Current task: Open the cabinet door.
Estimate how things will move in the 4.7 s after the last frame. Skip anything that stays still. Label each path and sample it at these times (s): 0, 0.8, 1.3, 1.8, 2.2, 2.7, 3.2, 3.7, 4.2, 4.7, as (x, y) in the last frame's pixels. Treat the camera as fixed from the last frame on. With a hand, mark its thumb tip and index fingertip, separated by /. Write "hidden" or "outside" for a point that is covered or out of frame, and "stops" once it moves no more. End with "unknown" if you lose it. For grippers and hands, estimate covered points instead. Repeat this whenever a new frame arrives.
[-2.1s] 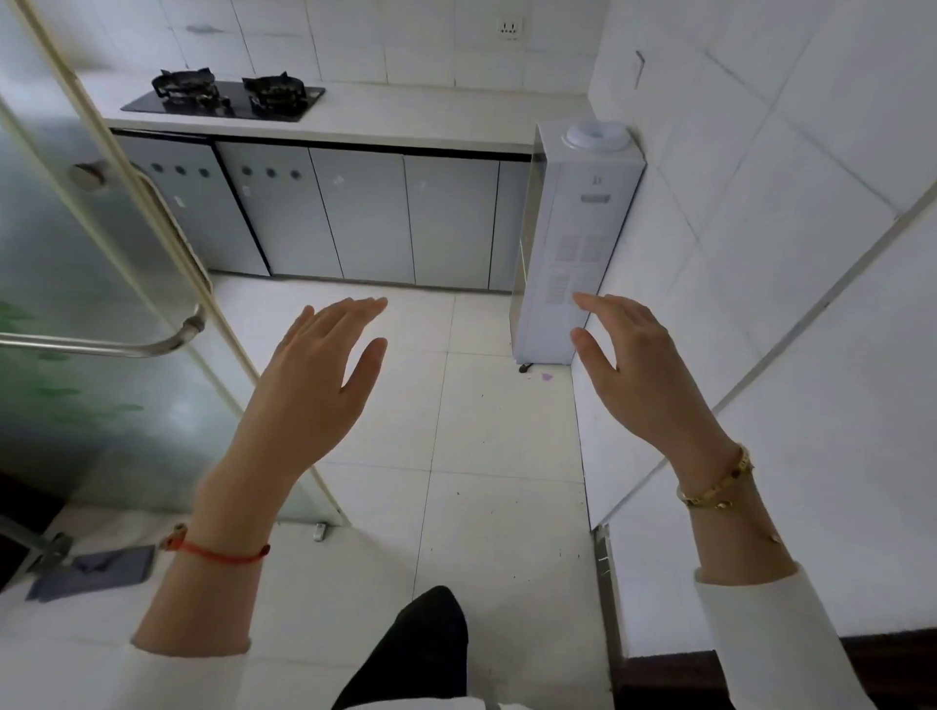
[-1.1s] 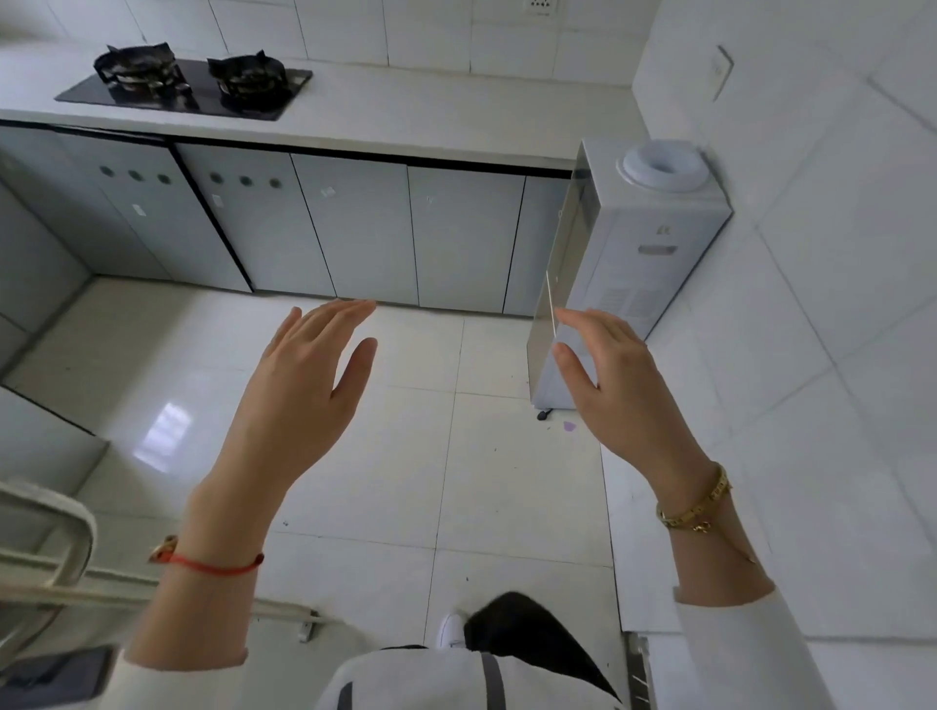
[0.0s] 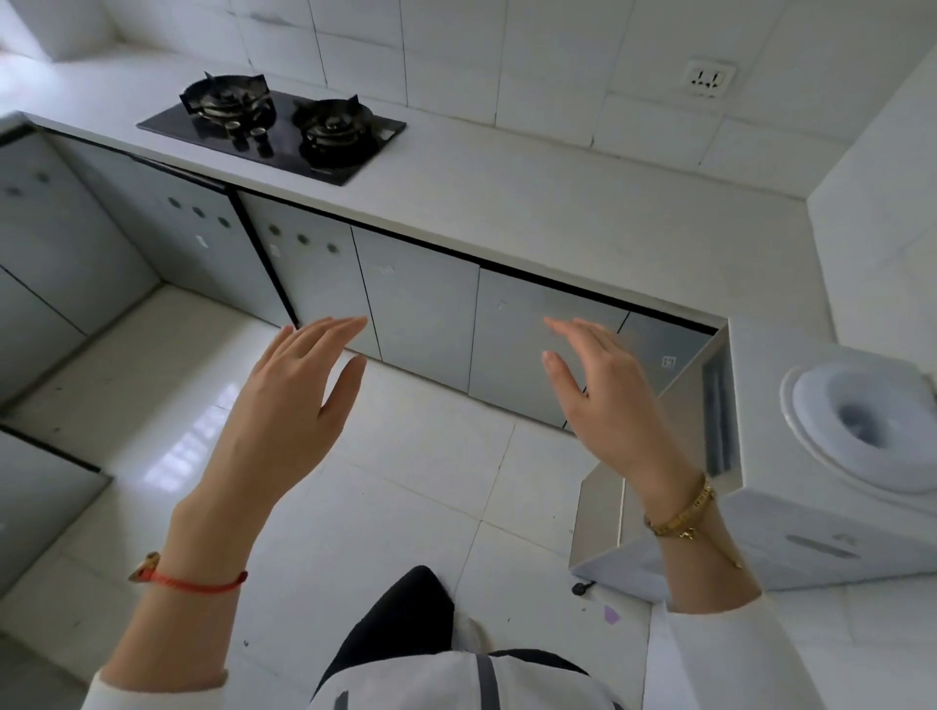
left hand: (356, 365)/(360, 325) (359, 179)/(361, 166) (379, 164)/(383, 153) (396, 175)/(397, 168) (403, 235)/(404, 228) (408, 323)/(409, 313) (418, 333)/(419, 321) (450, 279)/(452, 267) (454, 261)/(456, 253) (445, 271)/(449, 265)
right hand: (549, 354)/(549, 322) (476, 180)/(479, 169) (480, 171)/(484, 165) (497, 183)/(497, 177) (487, 242)/(488, 235) (473, 318)/(474, 308) (473, 321)/(474, 311) (474, 283)/(479, 269) (475, 280)/(482, 265) (465, 286)/(472, 267)

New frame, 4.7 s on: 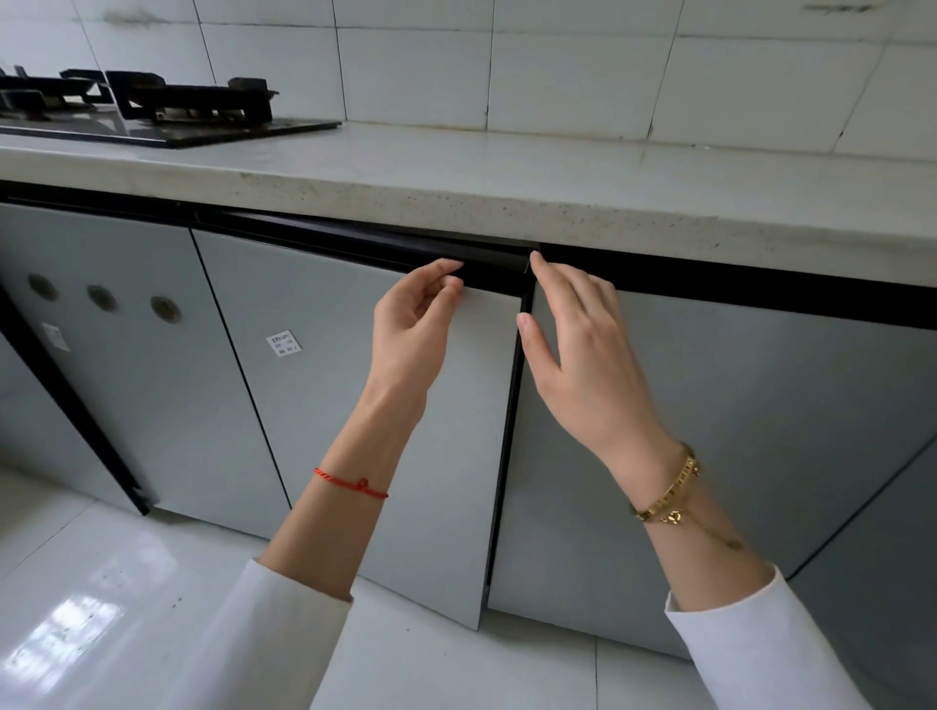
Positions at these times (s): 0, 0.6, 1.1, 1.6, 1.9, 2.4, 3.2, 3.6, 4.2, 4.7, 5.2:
grey cabinet door with black trim: (366, 432) (341, 462) (321, 490) (267, 515) (216, 536) (174, 540) (141, 487) (156, 486) (127, 477) stops
left hand: (453, 283)/(464, 262) (430, 376)/(394, 317) (387, 481)/(307, 400) (208, 559)/(112, 472) (42, 616)/outside outside outside outside outside (232, 422)/(211, 345) (475, 359)/(466, 298)
right hand: (524, 314)/(538, 256) (506, 353)/(486, 301) (411, 406)/(375, 349) (201, 457)/(118, 401) outside outside outside outside outside (304, 372)/(316, 291) (512, 320)/(535, 258)

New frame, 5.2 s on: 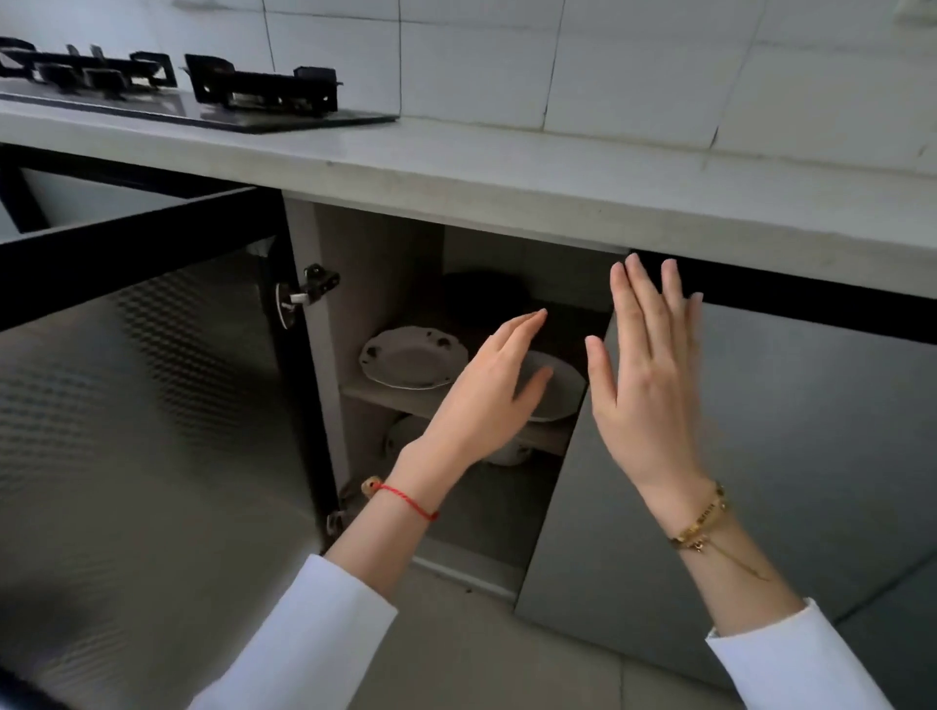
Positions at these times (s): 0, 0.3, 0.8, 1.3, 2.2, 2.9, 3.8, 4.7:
grey cabinet door with black trim: (747, 476) (747, 476) (747, 476) (759, 511) (773, 631) outside outside outside
left hand: (550, 367)/(544, 304) (588, 357)/(580, 300) (599, 357)/(608, 336) (611, 413)/(625, 382) (732, 620)/(749, 590) outside unknown
right hand: (600, 331)/(631, 268) (629, 319)/(656, 262) (629, 308)/(652, 254) (638, 352)/(678, 290) (793, 541)/(893, 470) unknown

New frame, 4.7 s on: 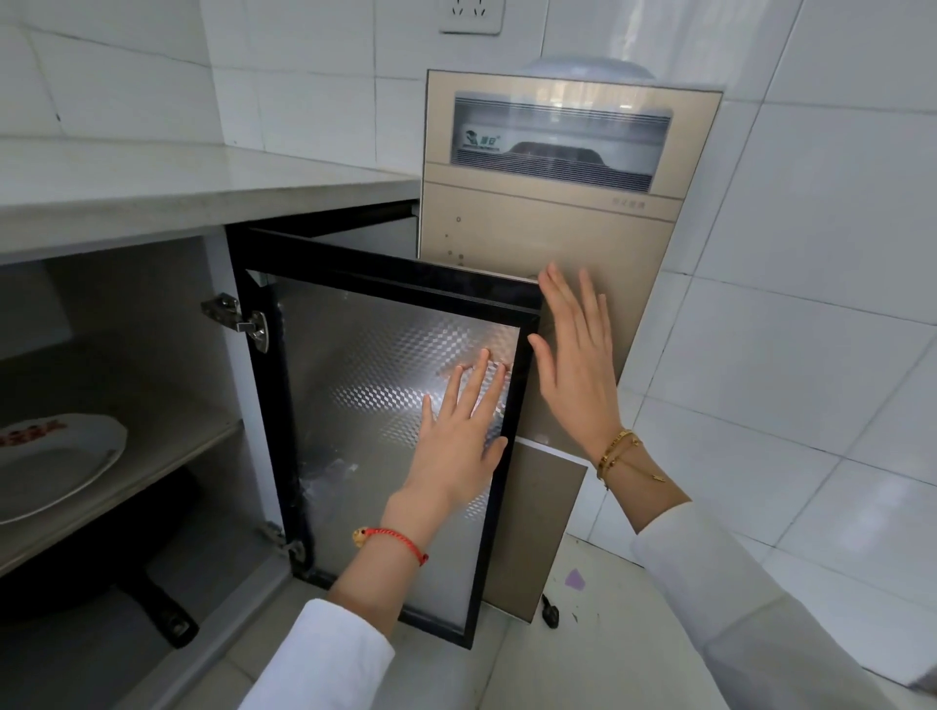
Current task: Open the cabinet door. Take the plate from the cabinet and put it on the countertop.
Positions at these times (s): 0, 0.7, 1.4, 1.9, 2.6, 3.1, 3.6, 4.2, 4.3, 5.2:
grey cabinet door with black trim: (388, 432) (394, 474) stops
left hand: (502, 432)/(497, 361) (385, 471)/(365, 392) outside unknown
right hand: (537, 330)/(547, 276) (480, 361)/(477, 304) (54, 537)/(36, 458) outside outside outside outside outside outside outside

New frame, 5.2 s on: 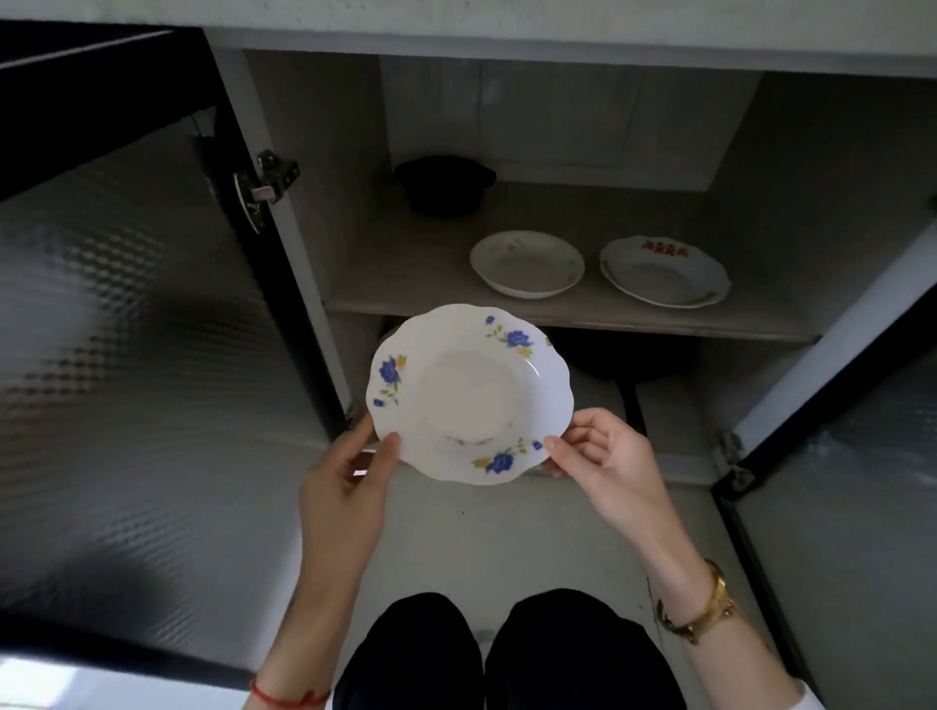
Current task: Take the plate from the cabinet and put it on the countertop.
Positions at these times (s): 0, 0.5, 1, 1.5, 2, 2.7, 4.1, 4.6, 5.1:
white plate with blue flowers: (468, 394) (482, 418) (486, 366) outside hidden outside outside stops
left hand: (396, 438)/(393, 401) (405, 467)/(401, 434) (409, 419)/(401, 380) outside unknown
right hand: (545, 444)/(554, 436) (562, 473)/(569, 462) (576, 424)/(584, 408) outside unknown

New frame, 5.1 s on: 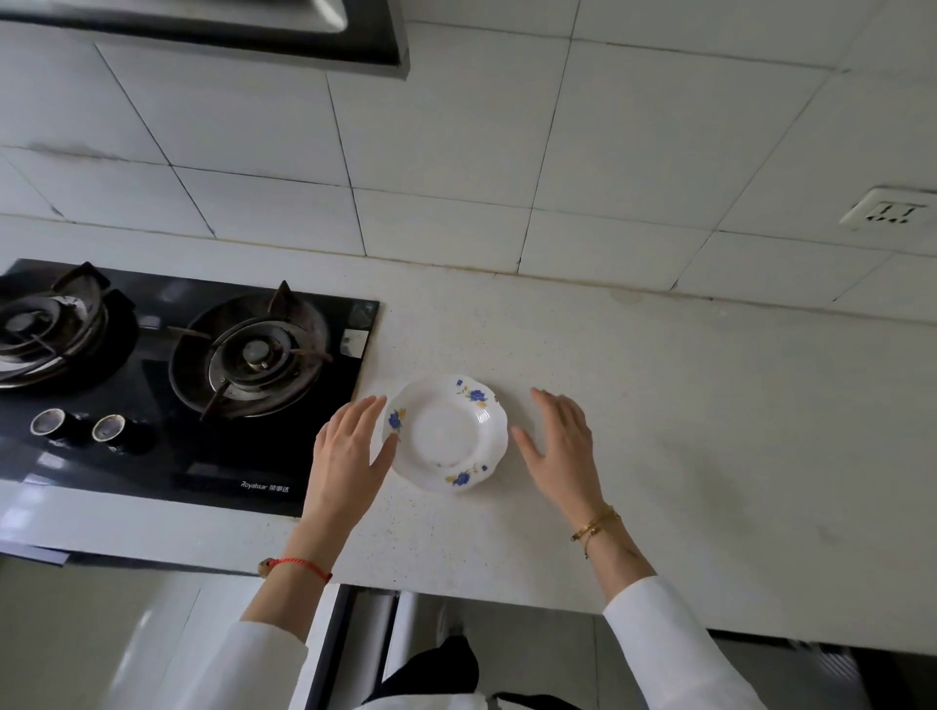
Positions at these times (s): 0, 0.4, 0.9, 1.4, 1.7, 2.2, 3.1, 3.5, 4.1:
left hand: (393, 436)/(380, 398) (398, 454)/(388, 414) (451, 601)/(440, 549) outside outside (501, 684)/(498, 650) (482, 560)/(481, 540) (491, 527)/(485, 512) (496, 517)/(486, 520)
right hand: (517, 428)/(535, 394) (546, 457)/(568, 417) (640, 608)/(662, 553) outside outside (626, 689)/(635, 653) (567, 569)/(576, 550) (567, 542)/(571, 533) (565, 531)/(566, 535)

